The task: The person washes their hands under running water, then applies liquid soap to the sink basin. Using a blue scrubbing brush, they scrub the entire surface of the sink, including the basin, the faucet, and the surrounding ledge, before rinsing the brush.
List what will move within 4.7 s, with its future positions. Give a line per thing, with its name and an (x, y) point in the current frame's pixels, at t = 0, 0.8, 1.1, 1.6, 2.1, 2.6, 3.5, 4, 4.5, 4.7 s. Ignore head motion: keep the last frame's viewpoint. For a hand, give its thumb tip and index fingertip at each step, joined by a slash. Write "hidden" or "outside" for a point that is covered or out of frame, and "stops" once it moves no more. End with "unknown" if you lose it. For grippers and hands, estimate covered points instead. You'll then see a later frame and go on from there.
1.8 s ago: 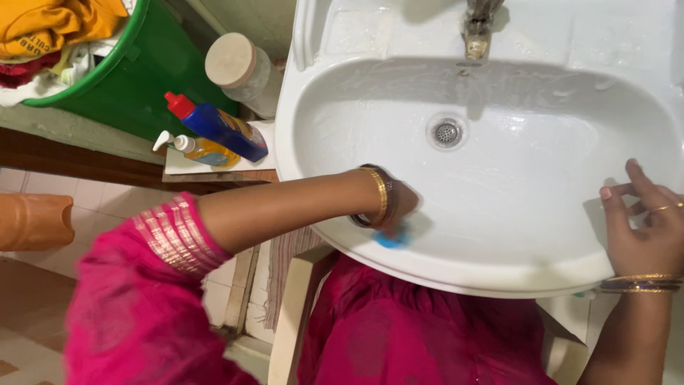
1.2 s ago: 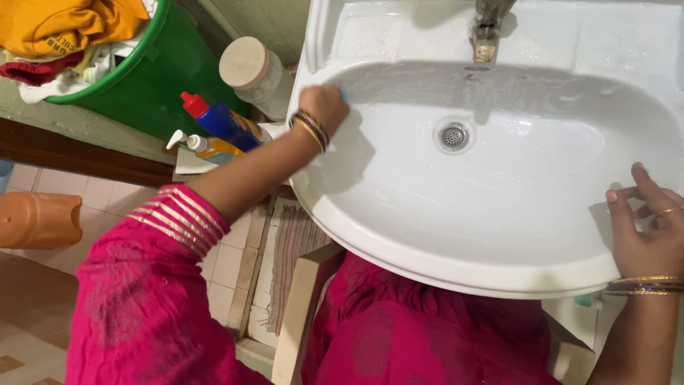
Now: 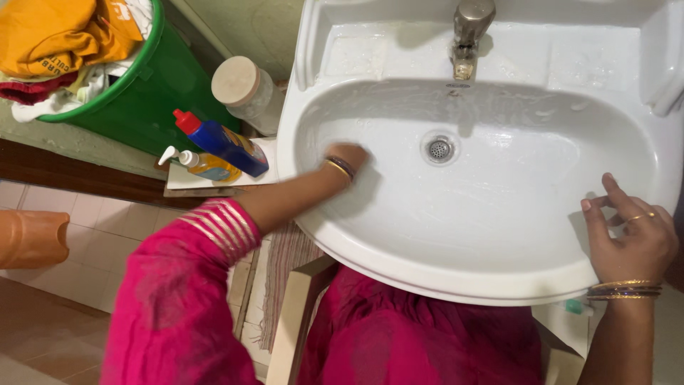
blue scrubbing brush: (398, 203) (395, 163) (377, 140) (437, 169) (533, 192) (404, 142) (460, 136) (484, 157) (511, 180) (435, 241)
left hand: (357, 164)/(359, 160) (388, 171)/(386, 162) (368, 155)/(366, 133) (433, 184)/(429, 184) (509, 202)/(517, 186) (389, 155)/(397, 134) (441, 162)/(445, 155) (449, 187)/(453, 175) (503, 182)/(500, 182) (426, 242)/(414, 233)
right hand: (586, 204)/(604, 184) (588, 207)/(606, 187) (592, 209)/(606, 189) (589, 205)/(607, 186) (585, 207)/(601, 186) (590, 209)/(607, 186) (588, 211)/(606, 184) (575, 220)/(593, 186) (640, 213)/(635, 175) (629, 206)/(627, 169)

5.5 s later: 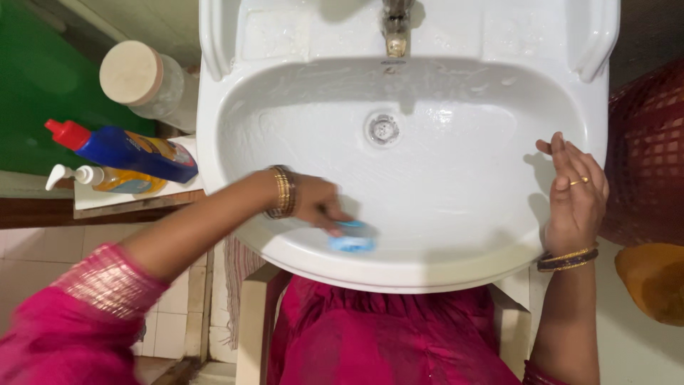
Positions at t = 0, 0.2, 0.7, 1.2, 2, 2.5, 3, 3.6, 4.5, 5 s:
blue scrubbing brush: (351, 235) (454, 231) (356, 238) (524, 185) (522, 151) (436, 125) (405, 114) (415, 114) (455, 208) (552, 133)
left hand: (336, 239)/(322, 234) (445, 239)/(449, 226) (336, 238)/(338, 234) (513, 199)/(523, 174) (511, 168)/(513, 146) (427, 136)/(425, 139) (396, 131)/(400, 106) (403, 134)/(415, 110) (442, 220)/(445, 218) (557, 145)/(541, 153)
right hand: (562, 174)/(556, 136) (560, 172)/(551, 132) (548, 173)/(550, 138) (632, 207)/(610, 127) (612, 205)/(599, 132) (606, 202)/(595, 132) (611, 205)/(600, 131) (614, 206)/(604, 129) (652, 232)/outside (654, 223)/outside

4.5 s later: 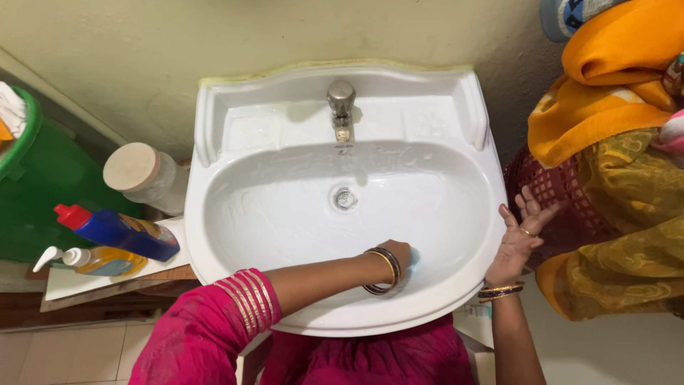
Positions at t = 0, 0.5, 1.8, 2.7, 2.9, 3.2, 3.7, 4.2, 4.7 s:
blue scrubbing brush: (413, 257) (473, 189) (382, 154) (337, 148) (339, 154) (427, 157) (265, 158) (402, 165) (255, 163)
left hand: (403, 268)/(406, 267) (478, 198)/(470, 206) (393, 178)/(394, 176) (387, 190)/(385, 181) (389, 187)/(385, 179) (452, 193)/(447, 185) (330, 185)/(326, 180) (425, 190)/(422, 186) (335, 193)/(332, 189)
right hand: (543, 249)/(562, 198) (540, 241)/(562, 197) (530, 237)/(552, 197) (529, 237)/(552, 196) (533, 238)/(554, 195) (531, 237)/(550, 196) stops

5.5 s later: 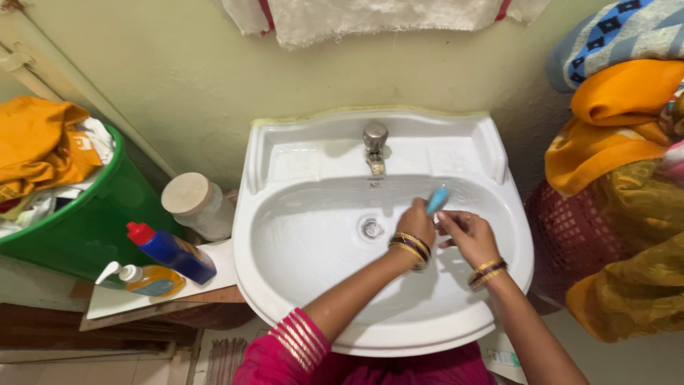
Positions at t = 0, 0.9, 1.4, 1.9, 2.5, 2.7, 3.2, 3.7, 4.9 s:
blue scrubbing brush: (437, 201) (413, 152) (396, 155) (394, 182) (382, 191) (381, 191) (372, 198) (365, 189) (413, 180)
left hand: (430, 214)/(424, 204) (359, 206)/(364, 196) (356, 206)/(360, 201) (354, 205)/(357, 201) (350, 204)/(353, 200) (349, 202)/(351, 200) (344, 199)/(347, 198) (343, 200)/(345, 199) (343, 201)/(343, 203)
right hand: (440, 216)/(438, 215) (423, 161)/(429, 159) (402, 166)/(408, 161) (403, 198)/(407, 185) (389, 217)/(394, 188) (390, 217)/(392, 186) (396, 234)/(384, 201) (375, 227)/(373, 192) (421, 200)/(426, 176)

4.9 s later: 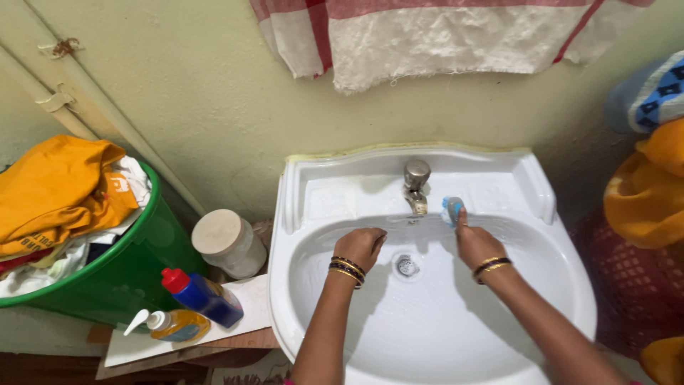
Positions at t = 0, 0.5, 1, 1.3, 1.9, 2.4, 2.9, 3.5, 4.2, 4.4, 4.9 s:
blue scrubbing brush: (453, 211) (504, 197) (456, 190) (517, 198) (494, 183) (455, 180) (435, 182) (497, 193) (518, 193) (501, 192) (460, 176)
right hand: (463, 233)/(467, 207) (517, 199)/(522, 213) (475, 203)/(469, 198) (529, 203)/(527, 201) (495, 182)/(497, 190) (466, 187)/(454, 179) (447, 194)/(444, 190) (500, 188)/(502, 198) (526, 198)/(522, 200) (515, 200)/(518, 211) (469, 185)/(470, 183)

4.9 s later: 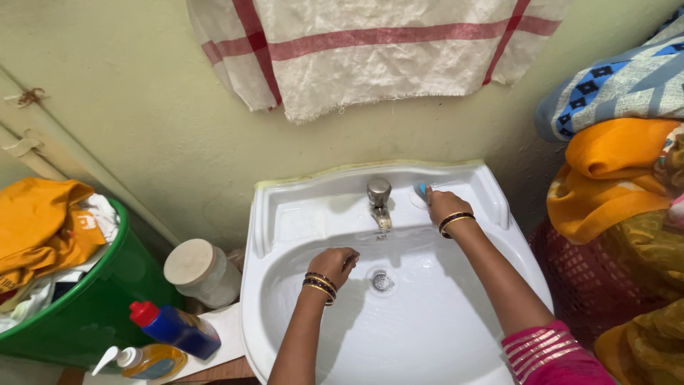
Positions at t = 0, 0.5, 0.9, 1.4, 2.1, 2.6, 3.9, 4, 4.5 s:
blue scrubbing brush: (422, 191) (404, 196) (402, 221) (420, 263) (410, 283) (371, 283) (441, 201) (423, 208) (382, 242)
right hand: (431, 200)/(432, 197) (418, 204)/(414, 200) (424, 234)/(405, 217) (442, 264)/(424, 251) (435, 301)/(414, 281) (392, 302)/(375, 281) (451, 213)/(455, 203) (433, 218)/(435, 210) (411, 251)/(398, 239)

